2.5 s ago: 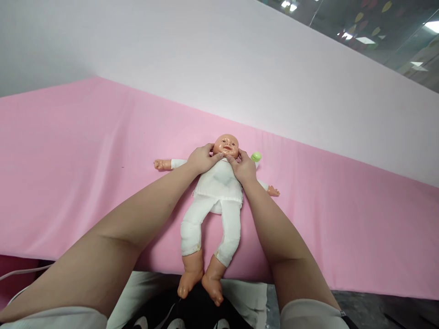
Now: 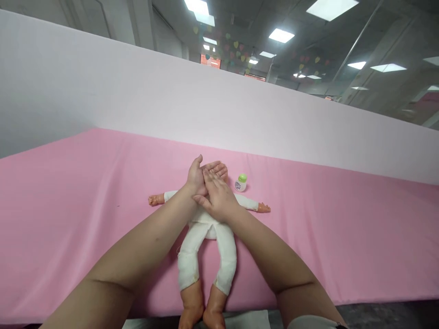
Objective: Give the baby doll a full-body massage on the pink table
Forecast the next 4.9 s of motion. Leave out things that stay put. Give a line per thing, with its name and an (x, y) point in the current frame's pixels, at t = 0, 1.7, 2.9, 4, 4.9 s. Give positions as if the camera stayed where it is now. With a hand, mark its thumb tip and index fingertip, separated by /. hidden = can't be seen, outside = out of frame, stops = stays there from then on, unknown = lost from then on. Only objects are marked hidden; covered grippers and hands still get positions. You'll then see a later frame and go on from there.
left hand: (202, 155)/(219, 160) (197, 156)/(218, 161) (205, 174)/(206, 177) (206, 191)/(207, 191) (216, 203)/(220, 192)
right hand: (191, 197)/(201, 171) (191, 204)/(202, 173) (208, 217)/(201, 200) (228, 201)/(226, 190) (235, 201)/(226, 195)

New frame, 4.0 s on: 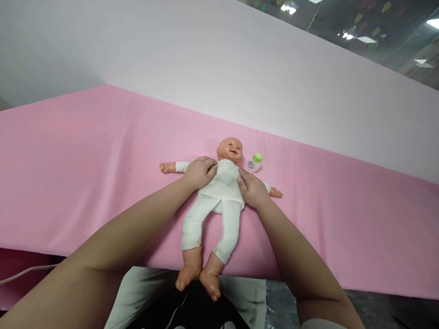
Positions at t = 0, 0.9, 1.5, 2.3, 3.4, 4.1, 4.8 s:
left hand: (216, 167)/(217, 167) (226, 180)/(231, 170) (216, 169)/(219, 167) (227, 183)/(234, 172) (216, 167)/(218, 166) (215, 168)/(218, 168) (233, 215)/(244, 214)
right hand: (239, 179)/(237, 169) (245, 181)/(236, 174) (211, 228)/(199, 207) (246, 179)/(238, 168) (215, 217)/(202, 206) (217, 205)/(215, 180) (246, 180)/(237, 171)

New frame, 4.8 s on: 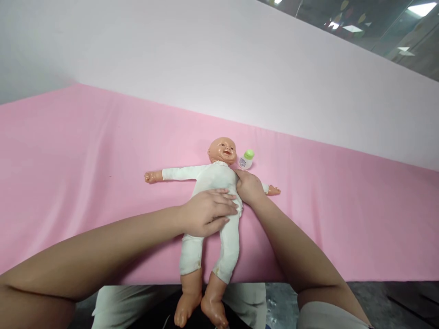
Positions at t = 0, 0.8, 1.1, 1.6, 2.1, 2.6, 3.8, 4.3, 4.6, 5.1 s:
left hand: (228, 221)/(240, 218) (202, 170)/(208, 170) (203, 172)/(211, 168) (204, 172)/(205, 168) (176, 171)/(175, 160) (171, 162)/(163, 153) (165, 155)/(162, 156) (168, 157)/(166, 153) stops
right hand: (240, 179)/(231, 170) (208, 224)/(198, 223) (208, 215)/(198, 200) (232, 176)/(228, 169) (256, 187)/(261, 173) (264, 186)/(267, 179) (270, 176)/(270, 176) (270, 180)/(270, 175) (267, 177)/(270, 180) (267, 178)/(267, 176)

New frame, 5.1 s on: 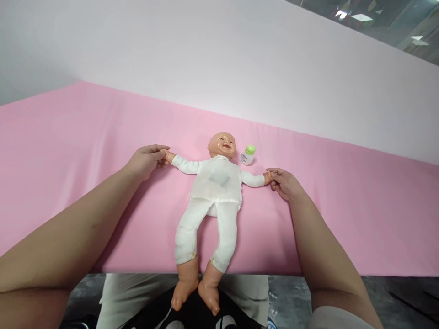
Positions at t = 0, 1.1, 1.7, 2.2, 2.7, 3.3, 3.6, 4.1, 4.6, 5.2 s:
right hand: (268, 174)/(268, 171) (266, 175)/(267, 171) (267, 168)/(268, 175) (263, 176)/(269, 176) (267, 169)/(267, 175) (263, 173)/(270, 176) (269, 168)/(268, 176) (268, 175)/(269, 169) (267, 168)/(269, 175) (270, 170)/(270, 162)

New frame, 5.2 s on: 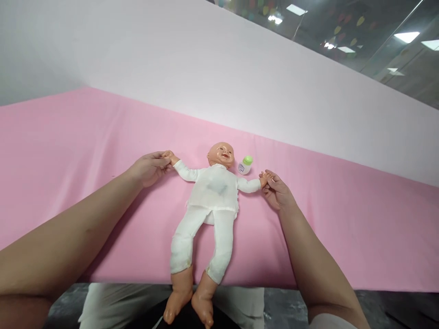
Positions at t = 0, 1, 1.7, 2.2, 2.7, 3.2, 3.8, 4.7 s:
left hand: (173, 162)/(173, 157) (201, 193)/(209, 182) (180, 164)/(173, 171) (190, 172)/(190, 168) (201, 195)/(209, 187) unknown
right hand: (266, 181)/(266, 173) (239, 201)/(233, 192) (258, 179)/(263, 176) (253, 186)/(262, 173) (235, 200)/(226, 193) (256, 182)/(260, 176) (237, 203)/(226, 198) (257, 181)/(268, 171)

